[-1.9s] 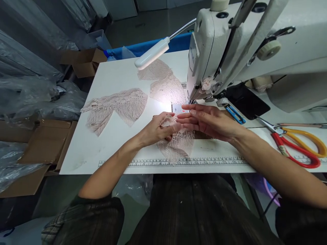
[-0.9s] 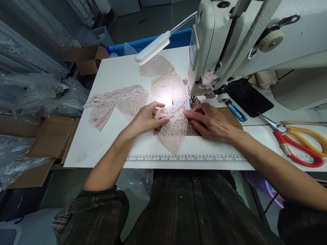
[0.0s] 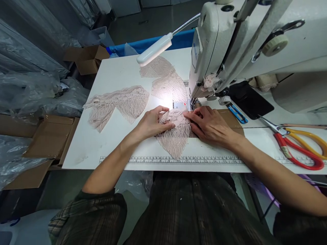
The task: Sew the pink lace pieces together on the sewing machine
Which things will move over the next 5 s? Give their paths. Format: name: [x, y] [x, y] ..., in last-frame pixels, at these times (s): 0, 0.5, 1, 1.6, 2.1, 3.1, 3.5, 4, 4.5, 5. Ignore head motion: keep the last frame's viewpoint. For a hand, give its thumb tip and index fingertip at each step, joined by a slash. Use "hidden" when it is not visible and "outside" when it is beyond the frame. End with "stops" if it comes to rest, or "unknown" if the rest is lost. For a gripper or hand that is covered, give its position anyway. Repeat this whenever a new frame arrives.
pink lace piece: [175, 131] [175, 131] [175, 131] [174, 132] [176, 137] [180, 133] [180, 132] [182, 133] [183, 125] [181, 118]
left hand: [174, 127]/[169, 113] [173, 126]/[169, 114] [174, 127]/[169, 113] [173, 126]/[170, 114] [186, 125]/[187, 124] [187, 122]/[191, 112] [187, 122]/[191, 112] [188, 123]/[191, 118] [188, 123]/[191, 113] [189, 117]/[191, 106]
right hand: [192, 124]/[185, 115] [197, 122]/[187, 117] [198, 127]/[187, 122] [197, 133]/[185, 131] [197, 133]/[185, 132] [198, 127]/[189, 124] [198, 126]/[190, 125] [199, 126]/[190, 124] [196, 123]/[190, 118] [197, 122]/[190, 116]

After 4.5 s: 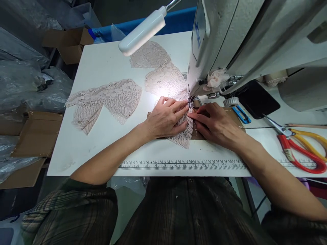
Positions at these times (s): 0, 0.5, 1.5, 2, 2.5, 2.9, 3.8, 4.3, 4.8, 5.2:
pink lace piece: [180, 125] [179, 117] [175, 110] [174, 111] [176, 109] [174, 110] [172, 106] [172, 102] stops
left hand: [186, 123]/[190, 111] [187, 117]/[189, 104] [183, 132]/[180, 133] [184, 133]/[185, 131] [183, 132]/[185, 133] [185, 133]/[187, 133] [187, 129]/[187, 128] [188, 124]/[187, 124] stops
right hand: [195, 124]/[188, 118] [196, 122]/[188, 115] [202, 140]/[193, 129] [194, 135]/[192, 132] [202, 116]/[195, 113] [199, 124]/[189, 120] [197, 121]/[190, 114] [202, 121]/[191, 113] [200, 122]/[191, 113] [203, 119]/[194, 110]

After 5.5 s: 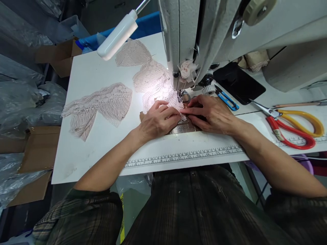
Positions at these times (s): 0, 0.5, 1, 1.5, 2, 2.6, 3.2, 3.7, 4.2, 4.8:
pink lace piece: [162, 99] [161, 98] [160, 95] [159, 94] [159, 94] [158, 91] [158, 89] [154, 88] [148, 95] [151, 81]
left hand: [178, 118]/[179, 121] [179, 122]/[179, 120] [178, 120]/[178, 116] [178, 119]/[178, 111] [178, 119]/[177, 107] [178, 119]/[177, 103] [178, 118]/[178, 102] [175, 112]/[176, 97] [175, 111]/[170, 98] [160, 83]/[157, 76]
right hand: [189, 116]/[180, 113] [189, 117]/[181, 113] [187, 114]/[179, 109] [186, 112]/[179, 105] [186, 113]/[179, 108] [188, 112]/[182, 106] [192, 99]/[190, 105] [191, 98]/[191, 106] [192, 103]/[189, 104] [192, 105]/[188, 103]

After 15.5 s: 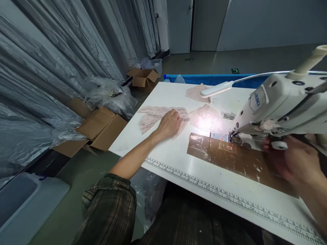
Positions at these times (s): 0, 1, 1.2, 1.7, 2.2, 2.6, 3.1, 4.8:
pink lace piece: [163, 118] [214, 152] [242, 179] [232, 157] [229, 159] [213, 158] [212, 155] [205, 151]
left hand: [182, 119]/[180, 125] [202, 138]/[196, 135] [218, 159]/[211, 150] [215, 132]/[218, 130] [221, 134]/[219, 138] [210, 153]/[210, 139] [210, 148]/[208, 129] unknown
right hand: [269, 133]/[270, 143] [246, 162]/[244, 166] [281, 184]/[264, 173] [258, 151]/[259, 147] [243, 155]/[240, 148] [239, 154]/[231, 146] [240, 148]/[230, 139] [230, 159]/[219, 150]

